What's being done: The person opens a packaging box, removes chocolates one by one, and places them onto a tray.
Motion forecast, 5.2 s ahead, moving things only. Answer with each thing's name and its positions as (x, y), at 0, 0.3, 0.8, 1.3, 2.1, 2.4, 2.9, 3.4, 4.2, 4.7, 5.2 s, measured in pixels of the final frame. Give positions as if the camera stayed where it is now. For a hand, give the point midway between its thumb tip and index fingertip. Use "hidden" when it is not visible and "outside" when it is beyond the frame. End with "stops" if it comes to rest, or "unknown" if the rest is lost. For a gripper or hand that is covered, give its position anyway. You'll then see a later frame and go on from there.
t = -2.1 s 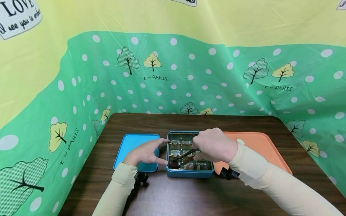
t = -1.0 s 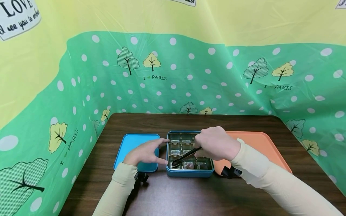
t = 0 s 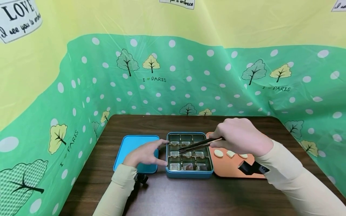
metal tongs: (203, 143) (214, 140) (231, 140) (243, 151) (243, 157) (245, 156) (243, 149) (229, 147) (210, 154) (207, 155) (204, 156)
dark oval chocolate: (182, 151) (190, 146) (205, 144) (219, 154) (217, 163) stops
right hand: (217, 146) (226, 142) (243, 143) (256, 155) (258, 160) (261, 158) (257, 151) (240, 150) (223, 156) (218, 156) (218, 159)

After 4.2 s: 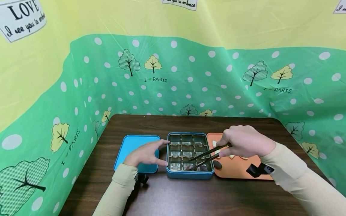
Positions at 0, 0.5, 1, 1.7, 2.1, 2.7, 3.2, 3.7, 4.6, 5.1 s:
metal tongs: (211, 155) (208, 156) (205, 156) (206, 154) (209, 152) (220, 146) (241, 146) (253, 152) (252, 152) (239, 150)
brown teardrop chocolate: (190, 167) (190, 167) (190, 167) (189, 164) (190, 161) (199, 154) (215, 153) (228, 157) stops
right hand: (224, 156) (219, 156) (219, 160) (221, 158) (222, 157) (235, 147) (255, 150) (269, 154) (268, 155) (253, 152)

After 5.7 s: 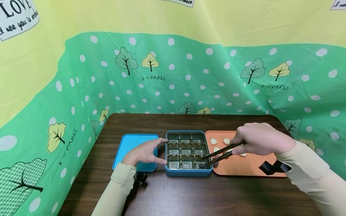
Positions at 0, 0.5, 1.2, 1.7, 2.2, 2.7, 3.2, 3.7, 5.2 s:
metal tongs: (223, 153) (219, 154) (218, 155) (219, 155) (224, 152) (240, 150) (259, 155) (265, 155) hidden
dark square chocolate: (202, 166) (202, 166) (201, 165) (202, 165) (204, 161) (215, 157) (234, 161) (240, 161) (241, 161)
right hand: (242, 156) (233, 157) (230, 159) (233, 158) (243, 155) (257, 152) (277, 155) (282, 157) unknown

